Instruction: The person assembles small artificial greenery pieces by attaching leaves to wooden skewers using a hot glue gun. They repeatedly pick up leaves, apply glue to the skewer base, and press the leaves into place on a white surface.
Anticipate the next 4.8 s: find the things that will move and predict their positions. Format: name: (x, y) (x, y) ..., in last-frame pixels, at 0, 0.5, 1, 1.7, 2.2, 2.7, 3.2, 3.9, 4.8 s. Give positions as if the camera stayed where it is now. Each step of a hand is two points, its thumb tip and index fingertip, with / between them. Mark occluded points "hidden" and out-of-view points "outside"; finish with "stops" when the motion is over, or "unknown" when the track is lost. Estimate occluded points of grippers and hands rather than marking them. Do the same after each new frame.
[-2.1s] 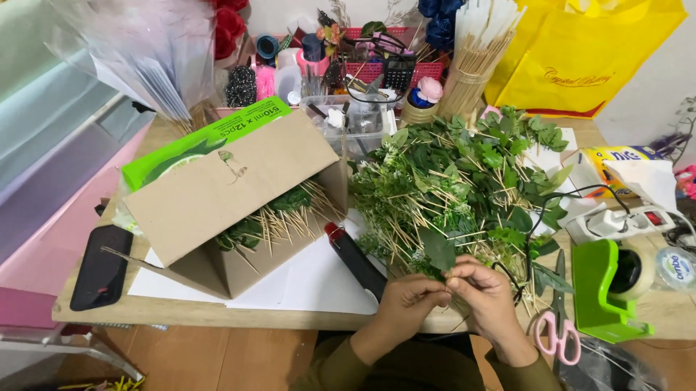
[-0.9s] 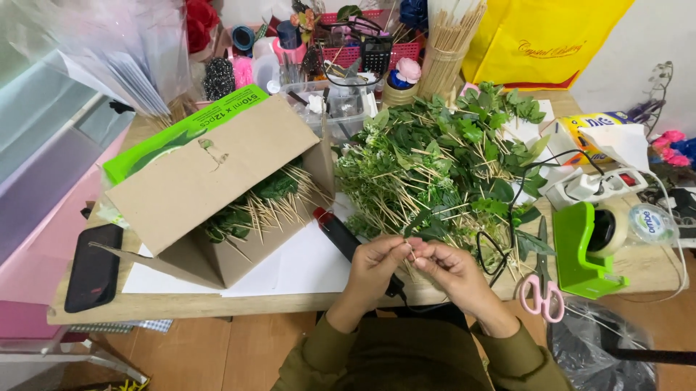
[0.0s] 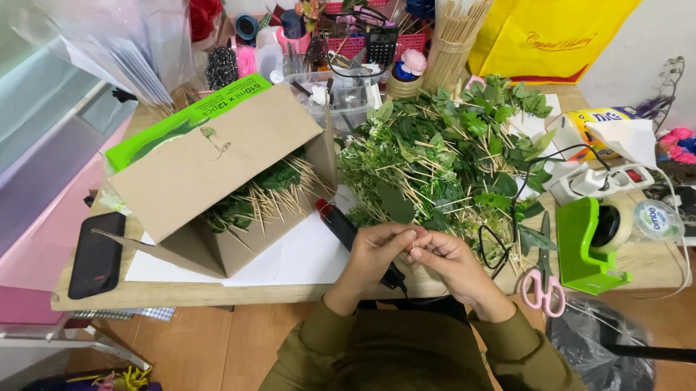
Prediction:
single green leaf on a wooden skewer: (397, 207) (411, 209) (396, 215) (283, 178) hidden hidden hidden hidden hidden
three-leaf sprig on a wooden skewer: hidden hidden hidden hidden hidden hidden hidden (504, 200) (431, 213)
left hand: (414, 230)/(419, 226) (409, 238)/(416, 242) (395, 249)/(396, 245) (282, 184)/(276, 180) (269, 174)/(239, 158) (329, 224)/(323, 207) (330, 221)/(332, 211) (445, 234)/(442, 193) (425, 243)/(421, 233)
right hand: (411, 251)/(405, 248) (410, 255)/(406, 254) (405, 261)/(398, 257) (398, 265)/(388, 251) (425, 268)/(414, 257) (524, 244)/(518, 233) (458, 156)/(472, 142) (503, 184)/(495, 167) (443, 229)/(443, 231)

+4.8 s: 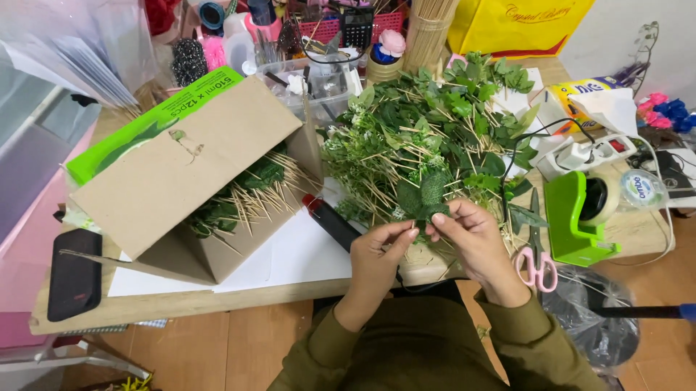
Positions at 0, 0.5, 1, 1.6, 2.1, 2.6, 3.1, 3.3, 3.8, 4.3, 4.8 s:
three-leaf sprig on a wooden skewer: (422, 201) (414, 191) (415, 198) (417, 203) (389, 208) (327, 221) (318, 233) (341, 236) (328, 236) (311, 225) (319, 230)
black heat gun with red nozzle: (341, 231) (341, 231) (341, 231) (341, 231) (341, 231) (351, 244) (404, 222) (433, 217) (423, 226) (387, 248) (389, 251)
left hand: (418, 232)/(413, 222) (409, 218)/(408, 212) (426, 230)/(428, 227) (423, 236)/(428, 237) (394, 240)/(393, 229) (318, 255)/(319, 243) (302, 262)/(304, 248) (321, 263)/(326, 249) (304, 268)/(316, 252) (298, 254)/(301, 242) (317, 258)/(320, 246)
right hand: (435, 216)/(434, 218) (412, 236)/(409, 229) (423, 247)/(417, 245) (425, 255)/(420, 254) (411, 258)/(404, 239) (356, 265)/(357, 236) (446, 274)/(426, 217) (482, 261)/(458, 208) (475, 258)/(444, 208) (436, 275)/(405, 234) (433, 288)/(412, 242)

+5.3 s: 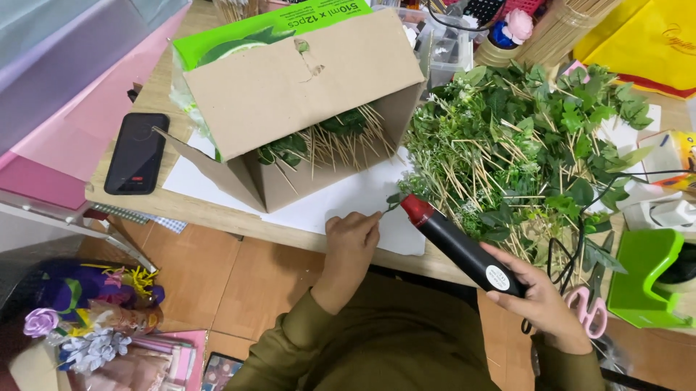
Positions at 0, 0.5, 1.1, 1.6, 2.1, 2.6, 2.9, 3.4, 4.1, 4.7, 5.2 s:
three-leaf sprig on a wooden skewer: (394, 201) (379, 202) (375, 200) (373, 198) (372, 201) (377, 216) (374, 211) (376, 217) (375, 212) stops
black heat gun with red nozzle: (463, 248) (468, 241) (411, 202) (403, 197) (423, 173) (417, 176) (418, 186) (416, 187) (422, 179) (386, 181) (384, 180)
left hand: (372, 228)/(381, 216) (349, 216)/(362, 214) (347, 216)/(359, 211) (345, 216)/(358, 208) (341, 217)/(354, 207) (339, 217)/(357, 215) (339, 210)/(355, 206) (342, 214)/(359, 215) (342, 216)/(356, 213) (338, 221)/(355, 213) (340, 223)/(354, 215)
right hand: (489, 297)/(483, 247) (509, 283)/(488, 234) (451, 216)/(412, 199) (441, 207)/(406, 196) (458, 183)/(424, 166) (455, 183)/(415, 173) (460, 193)/(417, 184) (458, 195)/(418, 190) (458, 185)/(426, 180) (423, 197)/(389, 178) (418, 186)/(389, 172)

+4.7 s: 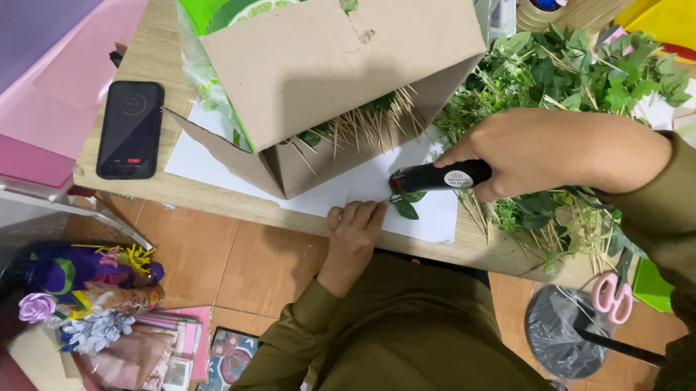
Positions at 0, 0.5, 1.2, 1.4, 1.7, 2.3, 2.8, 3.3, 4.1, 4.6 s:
black heat gun with red nozzle: (440, 176) (436, 174) (428, 151) (425, 154) (431, 145) (445, 137) (446, 174) (460, 164) (440, 192) (468, 172)
right hand: (481, 195)/(436, 169) (475, 180)/(434, 161) (457, 149)/(429, 144) (445, 152)/(429, 149) (457, 143)/(434, 139) (470, 135)/(465, 130) (471, 176)/(463, 174) (489, 172)/(462, 155) (470, 200)/(456, 199) (506, 182)/(469, 170)

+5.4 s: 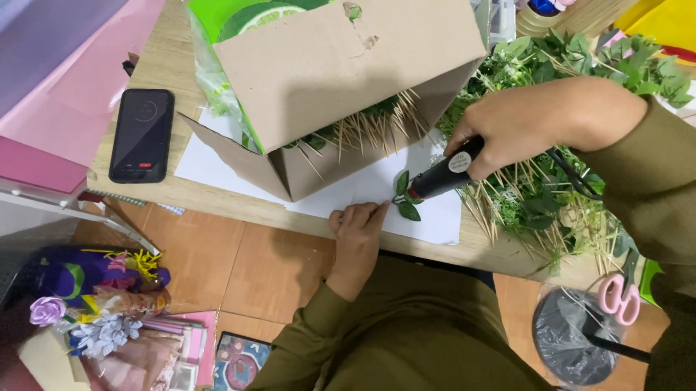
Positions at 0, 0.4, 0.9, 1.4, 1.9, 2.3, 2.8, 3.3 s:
three-leaf sprig on a wooden skewer: (405, 199) (404, 198) (405, 200) (405, 197) (408, 200) (408, 192) (446, 186) (460, 173)
black heat gun with red nozzle: (446, 172) (447, 166) (423, 163) (454, 150) (504, 161) (493, 226) (453, 205) (453, 212)
left hand: (376, 214)/(386, 203) (371, 214)/(385, 203) (374, 214)/(385, 202) (371, 214)/(385, 203) (368, 226)/(386, 212) (379, 223)/(379, 206) (438, 220)/(435, 204) (447, 218)/(447, 206)
right hand: (473, 178)/(453, 164) (473, 174)/(447, 157) (442, 163)/(431, 155) (486, 151)/(452, 134) (553, 181)/(513, 146) (524, 283)/(512, 219) (459, 257)/(461, 215) (500, 182)/(503, 150)

